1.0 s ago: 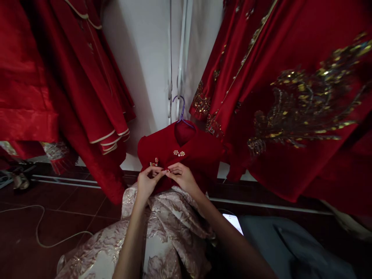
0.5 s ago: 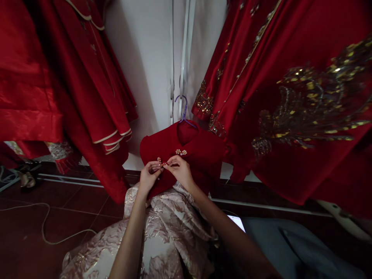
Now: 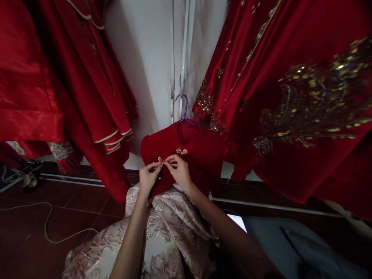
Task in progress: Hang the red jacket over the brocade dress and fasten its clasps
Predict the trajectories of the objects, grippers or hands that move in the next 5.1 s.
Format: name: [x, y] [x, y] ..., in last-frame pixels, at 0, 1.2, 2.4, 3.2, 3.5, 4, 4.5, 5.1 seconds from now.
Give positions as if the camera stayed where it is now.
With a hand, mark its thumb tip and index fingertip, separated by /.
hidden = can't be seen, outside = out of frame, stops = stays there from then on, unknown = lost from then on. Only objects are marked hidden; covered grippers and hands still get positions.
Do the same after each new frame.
left hand: [163, 166]/[162, 164] [160, 181]/[160, 181] [163, 186]/[162, 182] [163, 185]/[161, 181] [164, 186]/[162, 182] [164, 185]/[162, 183] [163, 183]/[162, 184] [163, 166]/[167, 169]
right hand: [167, 163]/[167, 162] [189, 180]/[191, 177] [167, 181]/[166, 179] [176, 180]/[174, 179] [169, 185]/[168, 180] [168, 184]/[168, 182] [167, 183]/[168, 182] [178, 197]/[176, 195]

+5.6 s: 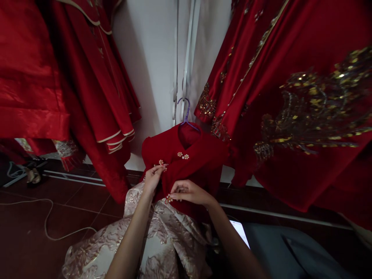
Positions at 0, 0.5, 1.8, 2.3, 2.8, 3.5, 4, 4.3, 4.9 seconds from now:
red jacket with flower clasps: [184, 163] [193, 163] [194, 169] [184, 145] [172, 154] [145, 182] stops
pale pink brocade dress: [157, 239] [157, 239] [157, 239] [157, 239] [175, 222] [174, 213] [173, 213] [172, 218] [179, 215]
left hand: [166, 167]/[168, 167] [185, 160]/[186, 156] [185, 156]/[184, 156] [153, 147]/[153, 132] [138, 155]/[140, 155] [155, 138]/[157, 137] [146, 140]/[148, 140] [143, 158]/[142, 161] [190, 162]/[190, 163]
right hand: [173, 199]/[173, 197] [180, 204]/[178, 202] [187, 160]/[187, 161] [190, 145]/[209, 141] [211, 153]/[219, 153] [225, 149]/[218, 149] [232, 152]/[227, 149] [234, 178]/[228, 175] [239, 149]/[233, 148]

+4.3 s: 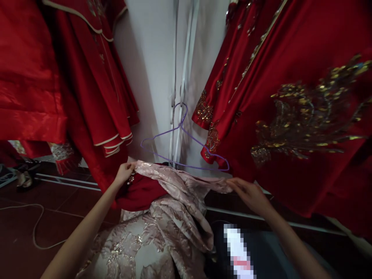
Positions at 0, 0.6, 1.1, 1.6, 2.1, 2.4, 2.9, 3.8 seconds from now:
pale pink brocade dress: [169, 223] [176, 219] [172, 219] [171, 223] [171, 221] stops
left hand: [140, 162]/[140, 164] [187, 166]/[188, 167] [184, 171]/[186, 170] [189, 172]/[191, 174] [145, 155]/[146, 156] [143, 155]/[144, 154] [150, 146]/[150, 145] [142, 151]/[142, 151]
right hand: [231, 182]/[225, 180] [235, 153]/[230, 152] [256, 156]/[253, 156] [229, 146]/[225, 146] [215, 144]/[216, 148] [217, 143]/[218, 148] [215, 144]/[216, 149] [218, 143]/[219, 148]

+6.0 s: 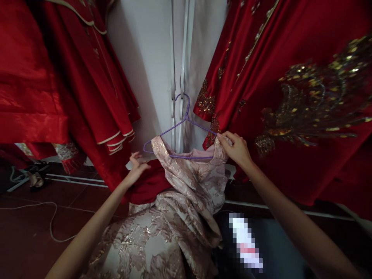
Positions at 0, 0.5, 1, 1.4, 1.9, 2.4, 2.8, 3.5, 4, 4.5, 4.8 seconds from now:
red jacket with flower clasps: [148, 183] [145, 180] [163, 161] [158, 156] [168, 147] [172, 148] [177, 150] [183, 148] [186, 154] stops
pale pink brocade dress: [175, 214] [175, 215] [175, 216] [166, 231] stops
left hand: [148, 165]/[141, 152] [142, 152]/[139, 157] [173, 131]/[170, 133] [159, 131]/[162, 136] [164, 136]/[161, 141] [163, 139]/[160, 142] [165, 141]/[163, 144] [169, 153]/[168, 147] [182, 167]/[178, 158] [181, 168]/[182, 164] [183, 167]/[186, 164]
right hand: [219, 137]/[220, 142] [220, 136]/[220, 142] [218, 138]/[223, 149] [185, 156]/[180, 155] [198, 133]/[195, 125] [238, 141]/[241, 139] [206, 160]/[204, 157] [207, 157]/[206, 155] [191, 163]/[190, 158] [186, 165]/[185, 159] [189, 164]/[186, 157]

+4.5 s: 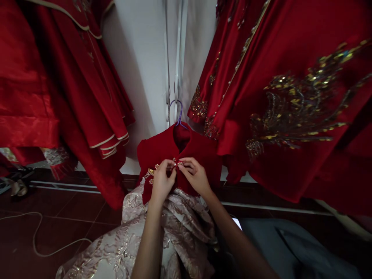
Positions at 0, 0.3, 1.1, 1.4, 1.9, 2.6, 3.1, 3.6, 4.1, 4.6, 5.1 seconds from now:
left hand: [176, 170]/[177, 166] [178, 170]/[181, 166] [178, 168]/[184, 161] [178, 172]/[184, 161] [174, 180]/[180, 171] [173, 174]/[174, 173] [168, 175]/[169, 172] [158, 172]/[156, 167] [160, 171]/[157, 167] [158, 172]/[158, 168] [157, 189]/[157, 185]
right hand: [181, 167]/[180, 161] [184, 166]/[181, 159] [183, 171]/[189, 149] [182, 179]/[189, 156] [200, 169]/[202, 165] [177, 173]/[174, 170] [170, 177]/[170, 172] [166, 173]/[167, 171] [163, 168]/[163, 167] [164, 168]/[163, 167] [187, 183]/[185, 183]

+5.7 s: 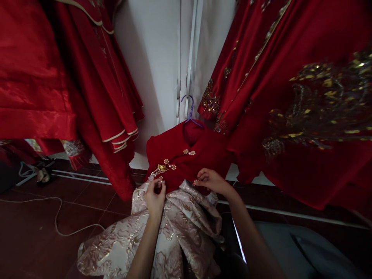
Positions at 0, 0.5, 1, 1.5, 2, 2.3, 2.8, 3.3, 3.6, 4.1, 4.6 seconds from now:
left hand: [164, 184]/[162, 180] [165, 185]/[162, 181] [165, 187]/[164, 181] [166, 187]/[166, 185] [164, 186]/[163, 182] [166, 187]/[164, 182] [167, 187]/[165, 183] [167, 187]/[166, 183] [167, 187]/[165, 184] [168, 187]/[165, 185] [163, 176]/[163, 174]
right hand: [195, 183]/[198, 180] [167, 180]/[169, 181] [171, 186]/[169, 186] [172, 185]/[169, 186] [176, 185]/[175, 181] [175, 185]/[171, 181] [176, 186]/[171, 182] [171, 185]/[171, 181] [172, 184]/[170, 182] [172, 184]/[171, 183] [172, 181]/[170, 180]

